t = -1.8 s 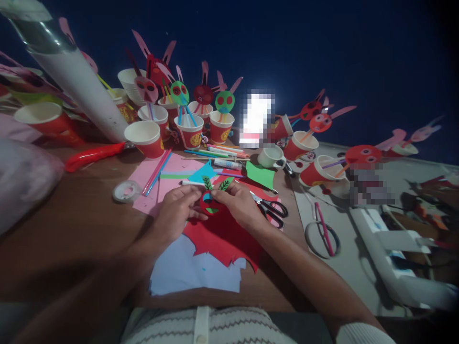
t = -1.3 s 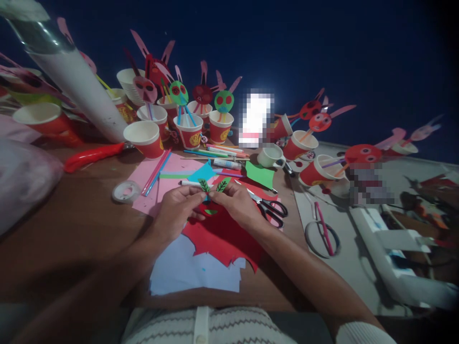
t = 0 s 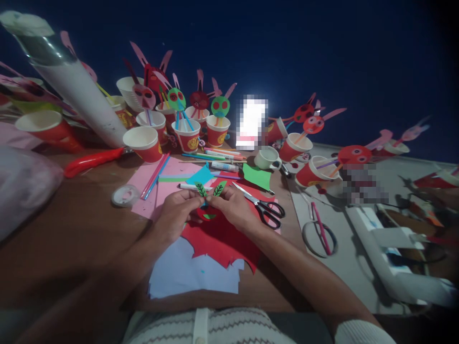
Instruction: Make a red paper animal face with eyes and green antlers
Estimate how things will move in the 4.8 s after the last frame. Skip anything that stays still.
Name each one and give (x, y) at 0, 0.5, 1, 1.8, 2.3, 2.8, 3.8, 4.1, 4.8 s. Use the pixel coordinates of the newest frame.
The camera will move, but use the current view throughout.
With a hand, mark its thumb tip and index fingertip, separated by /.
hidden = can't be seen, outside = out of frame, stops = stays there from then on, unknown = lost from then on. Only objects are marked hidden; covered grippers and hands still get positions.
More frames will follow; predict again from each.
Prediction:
red paper animal face with green antlers: (207, 207) (203, 201) (208, 206) (210, 204) (208, 203) (203, 195) (205, 193) (206, 190) (205, 189)
left hand: (208, 199)/(204, 201) (202, 195)/(197, 197) (207, 198)/(204, 200) (205, 199)/(202, 201) (204, 198)/(200, 199) (198, 193)/(192, 193) (200, 194)/(193, 191) (202, 194)/(195, 195) (206, 197)/(200, 201)
right hand: (207, 197)/(207, 199) (205, 198)/(206, 197) (206, 196)/(207, 198) (209, 193)/(211, 197) (209, 196)/(208, 194) (217, 191)/(216, 197) (213, 193)/(217, 198) (214, 190)/(219, 196) (221, 186)/(220, 200)

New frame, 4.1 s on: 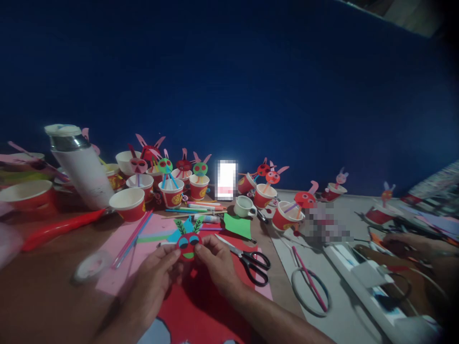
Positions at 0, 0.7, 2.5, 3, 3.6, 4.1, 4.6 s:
red paper animal face with green antlers: (189, 246) (188, 245) hidden (194, 245) (196, 251) (199, 249) (196, 253)
right hand: (196, 245)/(202, 252) (202, 240)/(203, 256) (204, 257)/(204, 264) (208, 256)/(209, 262) (207, 257)/(210, 267) (208, 255)/(212, 267) (206, 259)/(209, 272)

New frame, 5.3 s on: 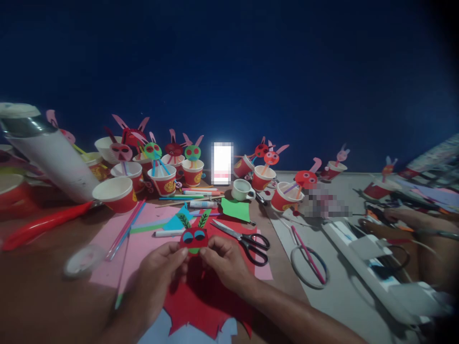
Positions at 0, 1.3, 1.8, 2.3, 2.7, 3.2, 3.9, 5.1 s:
red paper animal face with green antlers: (194, 241) (194, 238) (197, 252) (195, 255) (196, 255) (196, 254) (200, 248) (199, 260)
left hand: (189, 248)/(185, 257) (185, 246)/(181, 257) (173, 234)/(179, 242) (173, 236)/(180, 247) (185, 245)/(184, 259) (189, 247)/(185, 257) (193, 256)/(187, 267) (198, 266)/(199, 274)
right hand: (200, 249)/(207, 261) (206, 240)/(210, 252) (209, 250)/(213, 262) (208, 254)/(213, 266) (210, 252)/(213, 265) (209, 254)/(213, 265) (211, 250)/(214, 262) (211, 255)/(216, 266)

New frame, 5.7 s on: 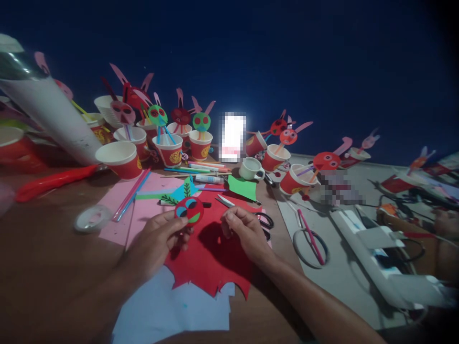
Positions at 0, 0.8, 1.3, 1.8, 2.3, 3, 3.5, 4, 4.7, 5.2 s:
red paper animal face with green antlers: (189, 211) (200, 220) (202, 223) (213, 215) (191, 246) (204, 227) (193, 238) (192, 240) (185, 253) (181, 252)
left hand: (191, 221)/(191, 223) (202, 227)/(193, 248) (203, 231)/(195, 251) (186, 240)/(189, 237) (120, 213)/(117, 210) (198, 245)/(203, 256) (189, 245)/(188, 255) (177, 268)/(179, 247) (185, 258)/(192, 248) (180, 258)/(187, 246)
right hand: (226, 214)/(224, 226) (209, 238)/(212, 210) (209, 238)/(209, 211) (221, 227)/(224, 200) (202, 259)/(195, 229) (214, 242)/(214, 211) (203, 254)/(202, 222) (202, 255)/(201, 223) (192, 274)/(190, 238) (196, 272)/(193, 235)

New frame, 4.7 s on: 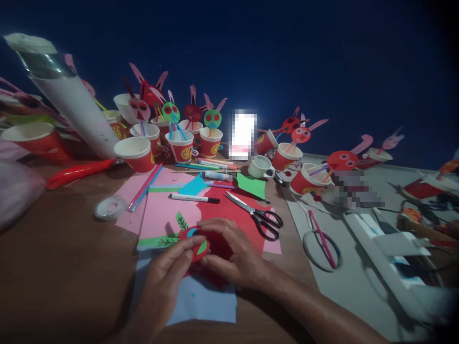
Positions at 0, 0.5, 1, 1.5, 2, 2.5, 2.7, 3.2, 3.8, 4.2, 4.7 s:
red paper animal face with green antlers: (194, 244) (191, 242) (177, 236) (150, 199) (164, 201) (146, 195) (146, 194) (154, 197) (167, 205) (168, 208) (172, 210)
left hand: (194, 248)/(201, 240) (189, 248)/(196, 238) (183, 247)/(181, 231) (158, 213)/(156, 194) (170, 208)/(171, 199) (154, 207)/(154, 192) (153, 205)/(152, 191) (162, 208)/(163, 195) (173, 218)/(178, 202) (174, 218)/(180, 209) (177, 222)/(183, 213)
right hand: (201, 263)/(200, 230) (205, 262)/(203, 227) (214, 248)/(207, 225) (213, 246)/(205, 229) (214, 241)/(207, 226) (213, 238)/(206, 226) (215, 239)/(208, 229) (221, 190)/(217, 189) (188, 215)/(181, 216) (192, 204)/(190, 212) (181, 217)/(187, 219)

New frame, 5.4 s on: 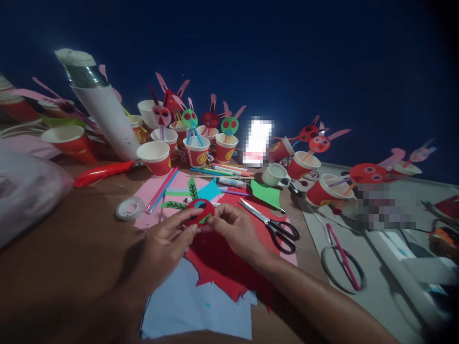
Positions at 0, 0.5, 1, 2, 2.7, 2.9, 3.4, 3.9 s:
red paper animal face with green antlers: (199, 213) (202, 209) (195, 216) (200, 225) (204, 220) (202, 219) (194, 212) (195, 212)
left hand: (198, 226)/(200, 210) (200, 225)/(200, 226) (200, 226)/(201, 219) (196, 236)/(197, 239) (197, 226)/(194, 237) (196, 229)/(194, 237) (190, 221)/(183, 232) (192, 223)/(188, 233)
right hand: (208, 218)/(216, 224) (210, 216)/(217, 222) (205, 223)/(211, 230) (203, 235)/(203, 242) (206, 227)/(209, 238) (205, 228)/(209, 240) (216, 217)/(216, 223) (211, 221)/(210, 221)

